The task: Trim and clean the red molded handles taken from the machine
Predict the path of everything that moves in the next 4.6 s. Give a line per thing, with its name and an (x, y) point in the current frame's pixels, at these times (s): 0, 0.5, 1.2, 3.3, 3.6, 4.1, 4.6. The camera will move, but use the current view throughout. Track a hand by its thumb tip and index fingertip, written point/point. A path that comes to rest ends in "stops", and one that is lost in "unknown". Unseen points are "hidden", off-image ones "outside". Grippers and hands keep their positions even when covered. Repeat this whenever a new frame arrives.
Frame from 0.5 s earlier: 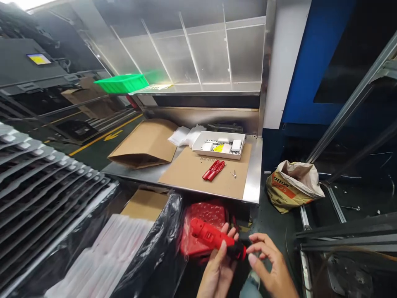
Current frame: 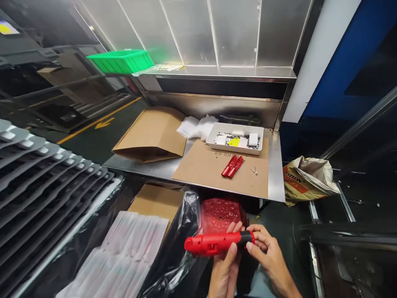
red molded handle with black grip: (218, 243) (187, 223) (185, 234) (184, 223) (183, 236) (164, 266) (164, 256)
metal nail clipper: (254, 171) (254, 171) (254, 171) (251, 179) (236, 223) outside (170, 291)
left hand: (232, 243)/(228, 226) (198, 225)/(205, 215) (188, 235)/(200, 220) (184, 232)/(190, 217) (182, 227)/(192, 222) (152, 258)/(178, 227) (147, 254)/(177, 223)
right hand: (247, 243)/(241, 244) (207, 226)/(207, 231) (201, 261)/(203, 243) (246, 176)/(248, 178) (231, 225)/(236, 222) outside outside

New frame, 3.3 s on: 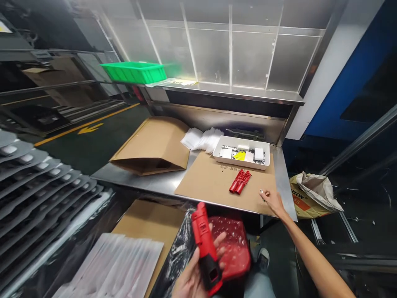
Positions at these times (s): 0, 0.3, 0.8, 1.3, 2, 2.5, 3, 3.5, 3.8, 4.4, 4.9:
red molded handle with black grip: (207, 248) (214, 264) outside (199, 292) (211, 275) (209, 272) (215, 273) (216, 279) (219, 281) (221, 285) (224, 284)
metal nail clipper: (263, 195) (268, 245) outside outside outside (243, 293) outside outside outside outside outside
left hand: (209, 258)/(212, 239) (211, 253)/(222, 246) (191, 296)/(209, 252) (185, 291)/(204, 247) (202, 268)/(213, 238) (199, 263)/(211, 236) (204, 265)/(215, 240) (208, 269)/(218, 240) (210, 272)/(219, 241) (211, 269)/(222, 244) (213, 269)/(225, 244)
right hand: (258, 191)/(260, 193) (269, 248)/(271, 244) outside outside outside outside/(243, 297) outside outside outside outside outside

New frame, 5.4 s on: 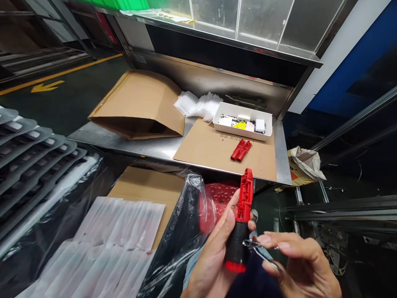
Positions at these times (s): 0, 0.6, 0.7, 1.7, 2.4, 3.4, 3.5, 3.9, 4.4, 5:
red molded handle with black grip: (241, 221) (243, 221) (244, 221) (249, 226) (248, 226) (248, 222) (247, 221) (247, 221) (249, 221) (251, 221)
metal nail clipper: (258, 248) (257, 254) (274, 260) (268, 266) (266, 256) (282, 249) (287, 241) (266, 246) (265, 247) (281, 239)
left hand: (233, 209)/(237, 193) (232, 210)/(236, 195) (233, 210)/(238, 196) (239, 212)/(243, 197) (239, 214)/(243, 198) (239, 209)/(241, 194) (239, 209)/(240, 194) (238, 209)/(243, 194) (241, 208)/(245, 193) (243, 207)/(247, 193)
right hand: (266, 265)/(277, 253) (271, 269)/(283, 261) (289, 270)/(300, 257) (281, 278)/(296, 269) (272, 274)/(288, 262) (290, 257)/(292, 237) (293, 254)/(297, 228) (272, 264)/(284, 251) (271, 261)/(282, 250) (289, 247)/(292, 233)

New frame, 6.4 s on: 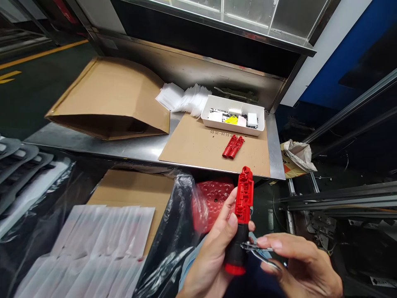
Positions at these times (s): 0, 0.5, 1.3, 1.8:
metal nail clipper: (256, 251) (275, 238) (264, 254) (281, 243)
left hand: (237, 211)/(237, 192) (234, 208)/(238, 192) (239, 211)/(241, 194) (239, 211)/(245, 196)
right hand: (266, 260)/(273, 250) (284, 249)/(297, 237) (267, 268)/(280, 256) (287, 256)/(304, 245)

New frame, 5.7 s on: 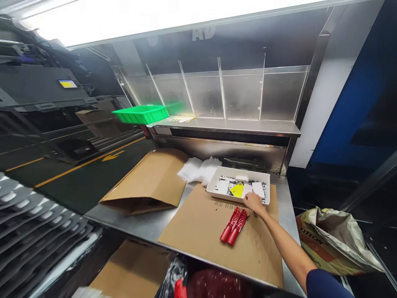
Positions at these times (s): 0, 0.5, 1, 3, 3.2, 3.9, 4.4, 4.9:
red molded handle with black grip: hidden hidden (245, 256) hidden (262, 297) (258, 291) outside (258, 297)
white sponge block: (258, 190) (262, 186) (267, 259) (267, 274) (265, 283) (263, 242) (260, 269) outside
right hand: (242, 198)/(245, 196) (251, 183)/(254, 180) (279, 266)/(257, 245) (274, 278)/(257, 264) (276, 280)/(258, 265) (269, 286)/(251, 264) (269, 281)/(252, 267) (267, 297)/(249, 279)

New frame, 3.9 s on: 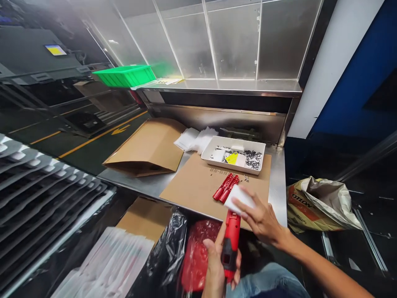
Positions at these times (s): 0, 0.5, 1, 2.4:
white sponge block: (239, 201) (233, 222) (224, 252) (241, 217)
left hand: (208, 242)/(229, 231) (218, 241)/(222, 278) (222, 250)/(222, 280) (242, 244)/(227, 225)
right hand: (239, 235)/(225, 218) (239, 231)/(226, 221) (235, 243)/(222, 229) (240, 222)/(235, 202)

